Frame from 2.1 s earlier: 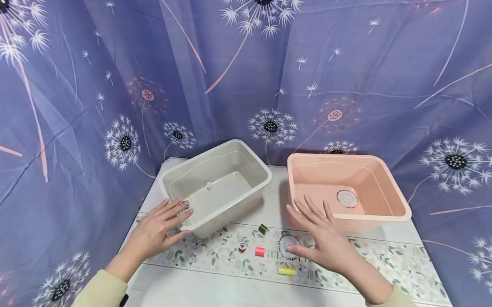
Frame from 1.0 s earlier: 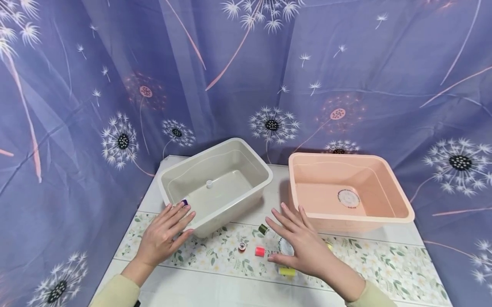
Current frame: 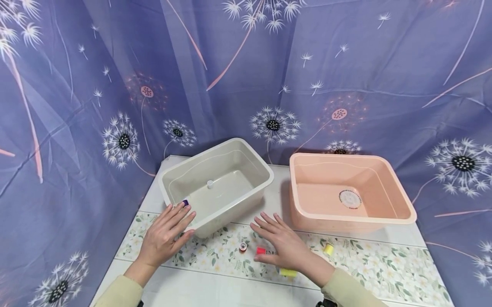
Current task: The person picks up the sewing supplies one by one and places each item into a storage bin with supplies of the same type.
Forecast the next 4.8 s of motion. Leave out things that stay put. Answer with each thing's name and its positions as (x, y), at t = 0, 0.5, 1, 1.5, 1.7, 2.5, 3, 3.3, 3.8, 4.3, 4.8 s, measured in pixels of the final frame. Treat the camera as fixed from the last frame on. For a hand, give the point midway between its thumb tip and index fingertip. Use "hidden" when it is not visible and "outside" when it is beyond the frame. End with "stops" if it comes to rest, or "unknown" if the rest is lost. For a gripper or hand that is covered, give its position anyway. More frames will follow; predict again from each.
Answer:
dark red thread spool: (243, 248) (243, 248) (243, 248) (243, 248) (243, 248) (243, 247) (243, 248) (242, 247) (245, 243) (246, 240) (246, 228)
right hand: (255, 242) (251, 242) (249, 245) (247, 245) (245, 245) (243, 247) (242, 247) (241, 246) (245, 243) (245, 239) (247, 227)

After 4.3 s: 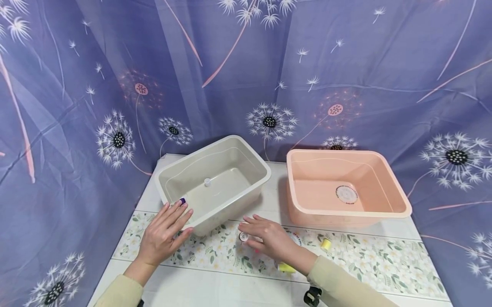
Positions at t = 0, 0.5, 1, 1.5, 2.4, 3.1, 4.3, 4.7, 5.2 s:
dark red thread spool: (244, 237) (244, 225) (241, 205) (233, 188) (220, 167) (213, 161) (214, 185) stops
right hand: (243, 236) (245, 224) (243, 204) (235, 187) (222, 170) (216, 164) (222, 162) (227, 167) (239, 181)

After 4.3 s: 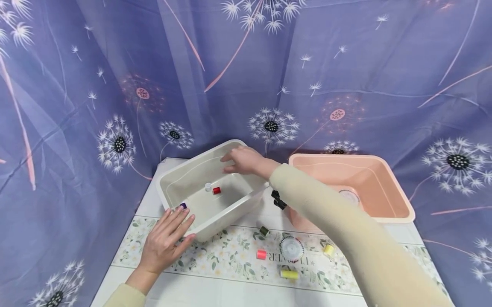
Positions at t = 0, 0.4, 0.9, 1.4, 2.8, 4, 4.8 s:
right hand: (224, 166) (229, 172) (242, 186) (255, 198) (263, 231) stops

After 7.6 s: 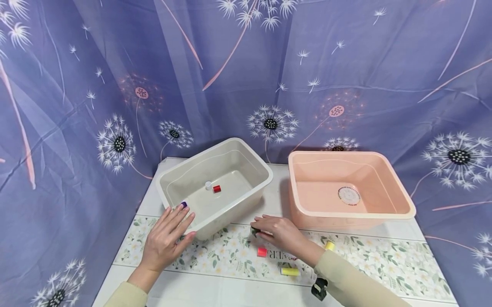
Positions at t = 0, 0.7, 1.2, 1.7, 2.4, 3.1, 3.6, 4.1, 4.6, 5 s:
dark green thread spool: (255, 230) (251, 226) (247, 214) (242, 198) (231, 181) (224, 174) (222, 171) (222, 170) (232, 189) (232, 189)
right hand: (256, 230) (251, 227) (250, 215) (246, 198) (233, 181) (226, 176) (225, 175) (225, 173) (227, 170) (229, 170)

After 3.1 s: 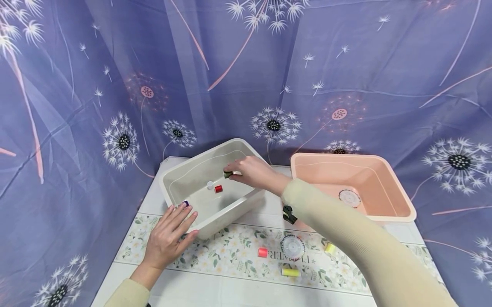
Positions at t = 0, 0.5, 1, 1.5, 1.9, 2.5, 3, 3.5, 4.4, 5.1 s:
dark green thread spool: (228, 174) (226, 171) (226, 169) (235, 189) stops
right hand: (229, 176) (229, 175) (228, 173) (230, 170) (232, 170) (238, 177) (249, 189) (253, 204) (262, 224) (264, 235)

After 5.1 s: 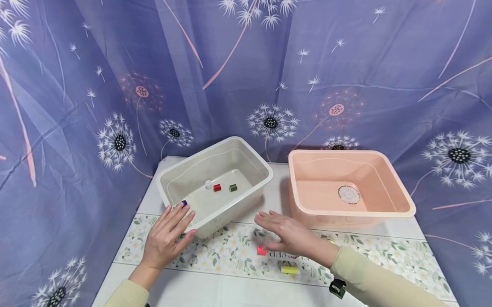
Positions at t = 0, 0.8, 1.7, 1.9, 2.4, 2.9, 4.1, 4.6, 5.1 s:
neon pink thread spool: (262, 250) (262, 250) (262, 250) (262, 250) (263, 249) (262, 247) (253, 233) (248, 222) (243, 203)
right hand: (262, 234) (262, 245) (259, 250) (259, 250) (260, 250) (261, 248) (253, 233) (246, 222) (243, 204)

